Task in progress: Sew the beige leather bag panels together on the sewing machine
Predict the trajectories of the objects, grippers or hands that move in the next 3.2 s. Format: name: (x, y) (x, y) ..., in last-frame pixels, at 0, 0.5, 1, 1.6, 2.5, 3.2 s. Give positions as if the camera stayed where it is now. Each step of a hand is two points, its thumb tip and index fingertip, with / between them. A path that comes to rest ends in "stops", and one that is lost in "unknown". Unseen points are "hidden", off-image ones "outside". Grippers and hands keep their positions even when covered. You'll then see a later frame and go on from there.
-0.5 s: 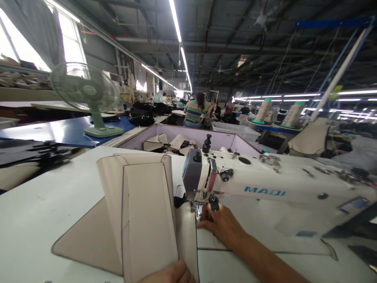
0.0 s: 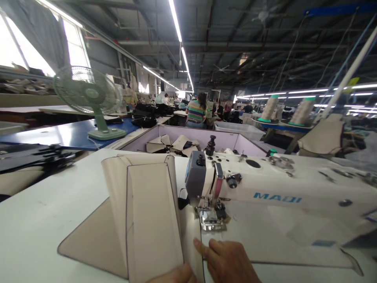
beige leather bag assembly: (147, 220) (152, 202) (157, 184) (155, 171) (143, 195) (143, 189)
right hand: (215, 252)/(195, 241) (211, 243)/(198, 236) (208, 243)/(198, 234) (200, 229)/(200, 239) (197, 245)/(196, 225) (197, 238)/(195, 224)

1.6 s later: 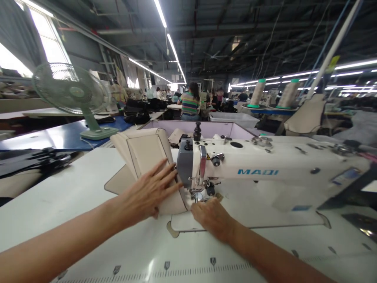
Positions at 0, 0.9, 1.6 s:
beige leather bag assembly: (150, 161) (141, 184) (141, 179)
left hand: (163, 220)/(186, 186) (179, 208)/(186, 204) (180, 200)/(185, 194)
right hand: (196, 208)/(197, 216) (194, 222)/(192, 205) (193, 214)/(191, 204)

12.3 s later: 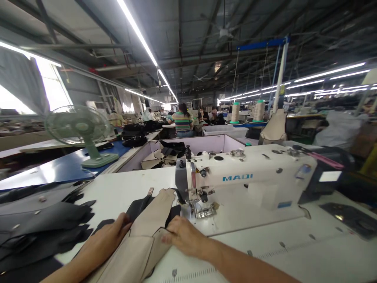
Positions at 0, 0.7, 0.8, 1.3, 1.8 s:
beige and black leather bag assembly with metal clasp: (138, 244) (158, 237) (161, 239) (159, 235) (168, 236)
right hand: (161, 244)/(170, 247) (185, 249)/(176, 249) (187, 248)/(176, 250) (196, 252)/(185, 240) (191, 250)/(189, 254)

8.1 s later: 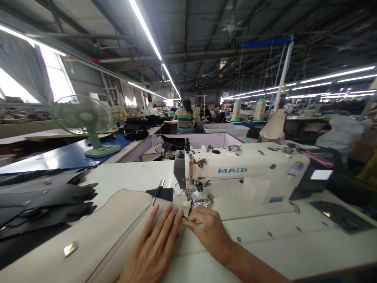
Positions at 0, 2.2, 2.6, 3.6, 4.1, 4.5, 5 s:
beige and black leather bag assembly with metal clasp: (115, 236) (137, 218) (138, 216) (134, 212) (137, 207) (131, 207) (135, 203)
right hand: (184, 223)/(189, 229) (202, 209)/(201, 202) (194, 222)/(189, 220) (196, 216)/(188, 207) (192, 216)/(189, 215) (188, 214)/(190, 221) (192, 217)/(189, 219)

